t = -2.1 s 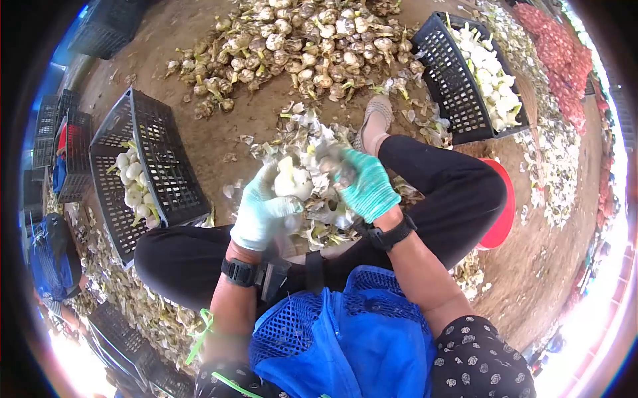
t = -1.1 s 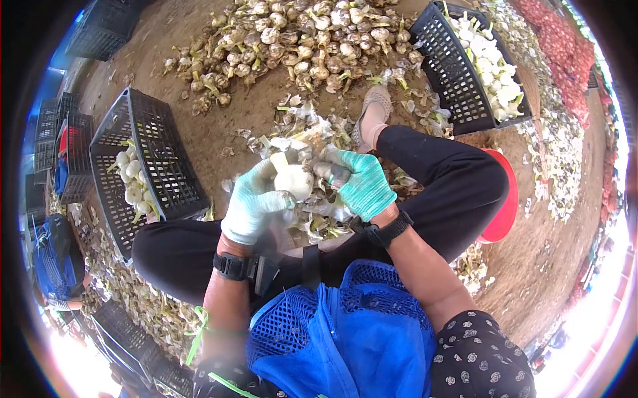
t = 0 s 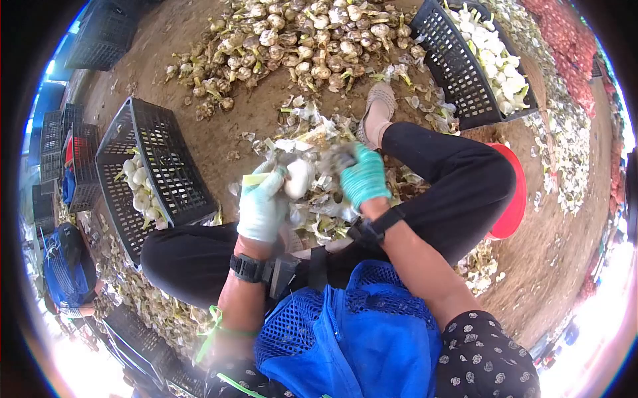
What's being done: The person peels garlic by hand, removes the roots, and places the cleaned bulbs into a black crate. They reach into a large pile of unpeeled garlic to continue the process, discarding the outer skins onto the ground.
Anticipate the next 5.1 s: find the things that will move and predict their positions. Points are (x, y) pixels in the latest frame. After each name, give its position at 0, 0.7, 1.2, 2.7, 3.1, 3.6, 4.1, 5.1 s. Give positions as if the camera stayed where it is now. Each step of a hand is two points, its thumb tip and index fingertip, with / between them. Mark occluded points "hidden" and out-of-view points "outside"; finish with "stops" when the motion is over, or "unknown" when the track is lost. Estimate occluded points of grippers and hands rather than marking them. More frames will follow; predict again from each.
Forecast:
small knife: (339, 159) (334, 142) hidden (537, 75) (546, 95) (534, 95) (515, 78) (442, 28)
garlic bulb: (296, 177) (272, 159) (316, 87) (529, 63) (534, 82) (524, 89) (510, 92) hidden
left hand: (284, 172)/(286, 158) (261, 164)/(259, 142) (302, 79)/(314, 63) (410, 82)/(410, 81) (429, 91)/(431, 91) (383, 103)/(383, 104) (363, 126)/(362, 126) (301, 102)/(298, 103)
right hand: (342, 160)/(339, 149) (334, 144)/(331, 126) (337, 120)/(338, 114) (537, 64)/(527, 56) (546, 85)/(533, 80) (531, 94)/(531, 91) (518, 102)/(518, 100) (437, 25)/(436, 25)

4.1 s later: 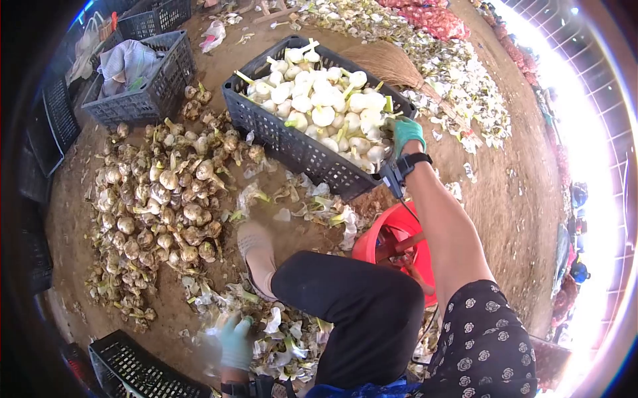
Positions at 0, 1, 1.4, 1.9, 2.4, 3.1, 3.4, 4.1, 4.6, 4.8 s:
small knife: (360, 135) (213, 214) (227, 247) (201, 286) outside (259, 397) (260, 395) outside outside (248, 391)
garlic bulb: hidden hidden (175, 260) (195, 289) outside outside outside outside outside outside
left hand: (245, 319)/(246, 311) (190, 321)/(190, 315) (189, 267)/(174, 269) (179, 284)/(192, 279) outside outside outside outside/(216, 388) outside/(215, 397) outside
right hand: (388, 126)/(386, 122) (204, 223)/(209, 208) (219, 249)/(228, 243) (197, 286)/(187, 266) outside/(213, 393) outside/(252, 396) (261, 394)/(250, 391) outside/(246, 395) outside/(244, 396) (249, 389)/(246, 389)

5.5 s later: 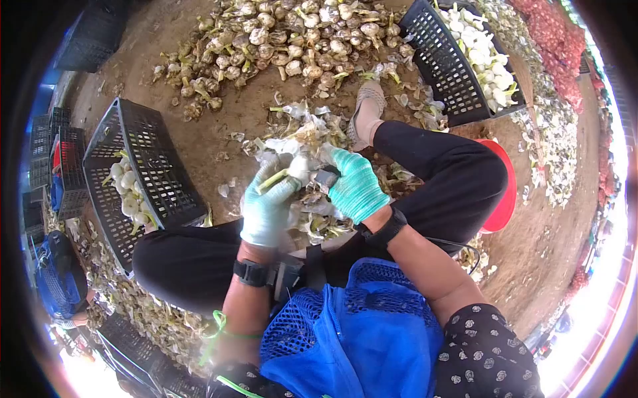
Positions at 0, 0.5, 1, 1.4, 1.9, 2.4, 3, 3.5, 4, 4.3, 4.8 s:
small knife: (322, 177) (319, 183) (325, 174) (349, 152) (328, 153) (330, 147) (345, 132) hidden hidden hidden (333, 162)
garlic bulb: (297, 169) (306, 174) (309, 163) (301, 163) (306, 151) (311, 139) (340, 116) (421, 56) hidden hidden hidden
garlic bulb: hidden hidden hidden hidden hidden hidden hidden (313, 66) (332, 94) (337, 124) (303, 173)
left hand: (291, 178)/(290, 155) (296, 175)/(291, 159) (300, 175)/(302, 161) (285, 169)/(278, 154) (292, 154)/(286, 136) (294, 135)/(287, 127) (330, 124)/(332, 112) (318, 77)/(302, 65) (337, 109)/(329, 92) (348, 142)/(335, 109) (311, 192)/(305, 149)
right hand: (319, 173)/(321, 156) (316, 179)/(324, 153) (325, 173)/(328, 155) (348, 151)/(352, 136) (318, 150)/(329, 142) (323, 137)/(322, 123) (351, 114)/(343, 114) (439, 71)/(434, 64) (355, 98)/(358, 98) (344, 136)/(346, 129) (326, 166)/(326, 161)

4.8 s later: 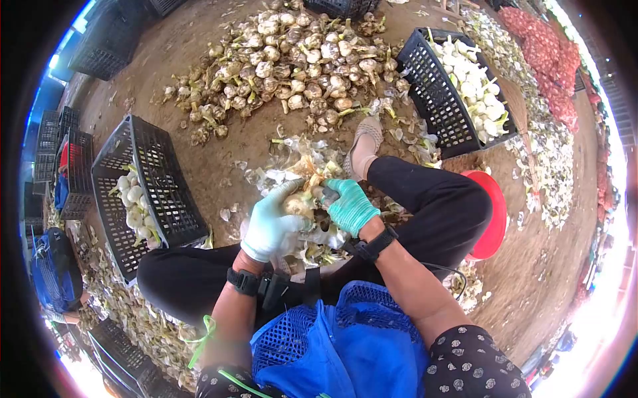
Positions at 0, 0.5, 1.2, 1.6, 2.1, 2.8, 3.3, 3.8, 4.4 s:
small knife: (326, 195) (324, 193) (330, 188) (320, 206) (320, 207) (299, 217) (315, 198) (300, 212) (302, 211)
garlic bulb: (298, 205) (291, 199) (296, 214) (288, 214) (285, 216) (278, 210) (255, 217) (273, 214) (273, 214)
left hand: (304, 222)/(301, 183) (265, 193)/(304, 186) (279, 210)/(287, 185) (271, 204)/(281, 179) (271, 211)/(272, 198) (257, 186)/(272, 182) (219, 185)/(243, 190) (233, 185)/(259, 184) (240, 182)/(267, 185)
right hand: (319, 199)/(320, 194) (324, 196)/(319, 179) (336, 187)/(333, 171) (308, 206)/(308, 188) (322, 207)/(323, 204) (290, 218)/(300, 208) (316, 201)/(310, 190) (291, 210)/(292, 198) (300, 216)/(293, 201)

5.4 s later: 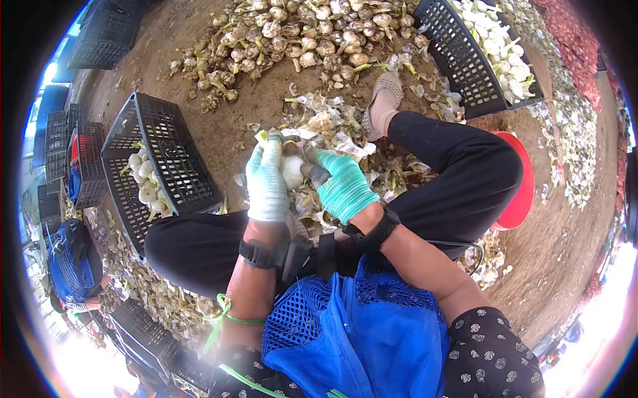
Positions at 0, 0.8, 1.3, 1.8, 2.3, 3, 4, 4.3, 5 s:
small knife: (313, 172) (308, 180) (312, 175) (324, 169) (324, 175) (320, 173) (321, 171) (328, 166) (352, 133)
garlic bulb: (291, 171) (285, 170) (286, 175) (282, 180) (274, 175) (287, 171) (299, 174) (296, 177) (327, 176)
left hand: (274, 135)/(285, 137) (258, 136)/(275, 137) (261, 134)/(292, 137) (252, 139)/(287, 139) (231, 137)/(269, 144) (245, 142)/(280, 136) (269, 139)/(293, 139) (265, 143)/(289, 144) (297, 143)/(313, 146)
right hand: (317, 171)/(310, 156) (307, 173)/(307, 170) (302, 175)/(303, 159) (318, 163)/(312, 159) (326, 171)/(318, 150) (315, 173)/(315, 157) (316, 171)/(317, 155) (322, 172)/(323, 155) (343, 126)/(339, 135)

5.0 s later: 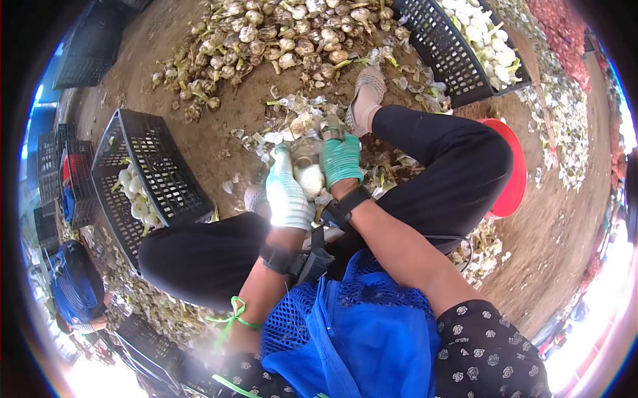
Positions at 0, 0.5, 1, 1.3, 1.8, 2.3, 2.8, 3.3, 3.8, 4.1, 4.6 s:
small knife: (332, 133) (328, 134) (339, 122) (344, 116) (351, 109) (325, 113) (317, 141) (319, 157) (319, 163) (323, 160) (327, 162)
garlic bulb: (310, 179) (287, 166) (399, 57) hidden hidden hidden hidden hidden hidden hidden hidden
garlic bulb: hidden hidden hidden hidden (317, 54) (313, 92) (294, 151) (289, 170) (283, 165) (268, 152) (263, 156)
left hand: (277, 148)/(294, 150) (258, 144)/(290, 133) (251, 123)/(261, 126) (296, 104)/(293, 104) (321, 63)/(315, 50) (314, 109)/(314, 85) (302, 161)/(289, 125) (303, 186)/(294, 146) (260, 159)/(285, 148) (252, 159)/(278, 149) (250, 164)/(263, 139)
right hand: (322, 127)/(319, 137) (331, 133)/(327, 119) (410, 61)/(405, 53) (420, 47)/(418, 39) (350, 108)/(350, 102) (325, 109)/(330, 88) (306, 142)/(318, 137) (310, 160)/(319, 156) (313, 163)/(320, 147) (312, 159)/(311, 155) (333, 162)/(330, 152)

